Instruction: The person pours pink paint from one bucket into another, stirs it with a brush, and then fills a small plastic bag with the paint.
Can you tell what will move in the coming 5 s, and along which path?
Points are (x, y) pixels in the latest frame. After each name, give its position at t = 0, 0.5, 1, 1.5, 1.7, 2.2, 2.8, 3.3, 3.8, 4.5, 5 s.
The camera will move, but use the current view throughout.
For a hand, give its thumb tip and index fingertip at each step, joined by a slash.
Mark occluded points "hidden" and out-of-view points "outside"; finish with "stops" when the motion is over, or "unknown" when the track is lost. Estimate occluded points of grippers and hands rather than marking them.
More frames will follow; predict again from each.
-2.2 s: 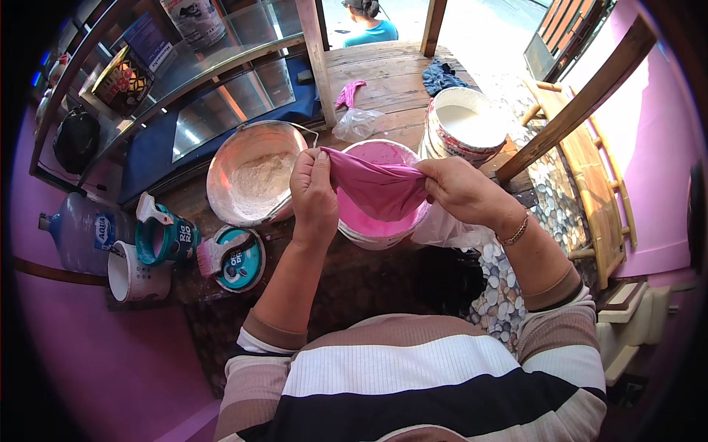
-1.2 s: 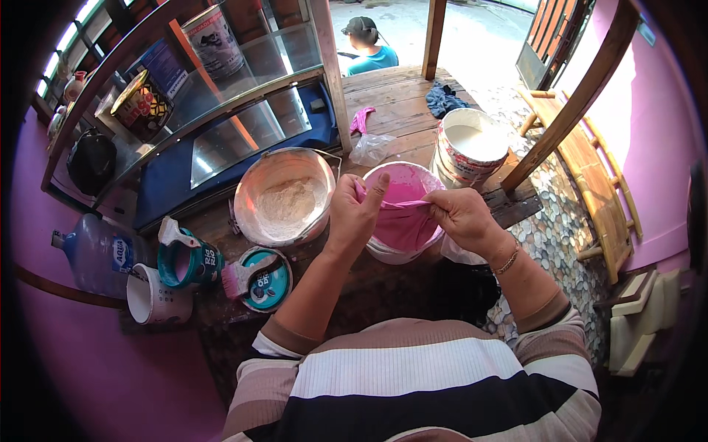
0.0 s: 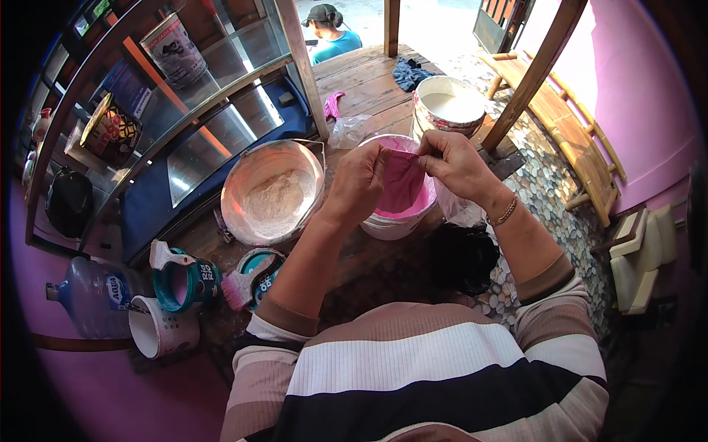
clear plastic bag coated with pink paint: (400, 177) (403, 176) (400, 178) (410, 160) (416, 151) (404, 152) (392, 142) (392, 140) (386, 143) (400, 146) (397, 144)
left hand: (389, 151)/(387, 161) (401, 146)/(385, 160) (379, 162)/(396, 154) (428, 165)/(416, 155) (421, 158)/(414, 158) (400, 142)/(391, 148) (391, 129)/(395, 139) (381, 121)/(392, 124) (398, 133)/(389, 136) (423, 181)/(396, 152) (415, 155)/(403, 149)
right hand: (419, 158)/(419, 158) (418, 152)/(420, 155) (420, 168)/(413, 159) (421, 148)/(419, 142) (421, 142)/(418, 137) (391, 127)/(389, 118) (430, 126)/(441, 74) (410, 202)/(422, 138) (420, 184)/(412, 159) (419, 162)/(400, 142) (416, 167)/(404, 153)

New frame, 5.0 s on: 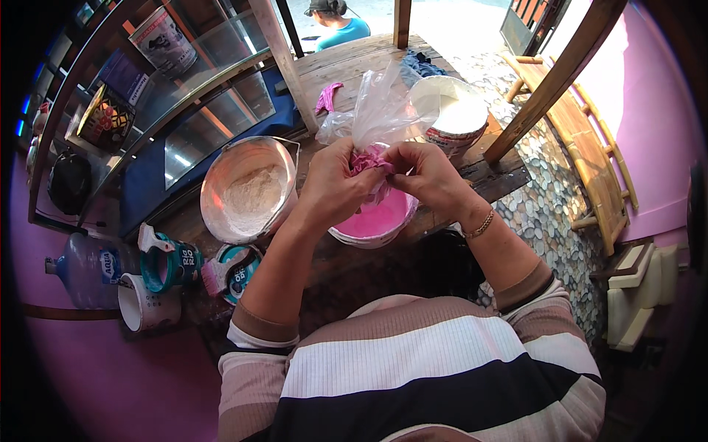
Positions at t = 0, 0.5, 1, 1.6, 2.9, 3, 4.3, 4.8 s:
clear plastic bag coated with pink paint: (370, 155) (378, 149) (371, 147) (370, 144) (379, 150) (378, 150) (359, 153) (341, 157)
left hand: (385, 171)/(375, 162) (385, 159)/(382, 159) (376, 154)/(372, 155) (374, 152)/(364, 156) (379, 167)/(363, 166) (378, 167)/(361, 167) (368, 163)/(359, 169) (351, 168)/(348, 173)
right hand: (389, 182)/(379, 165) (369, 195)/(360, 171) (373, 176)/(363, 165) (368, 181)/(357, 166) (363, 179)/(364, 186) (361, 179)/(362, 185) (362, 202)/(354, 183) (452, 147)/(449, 158)

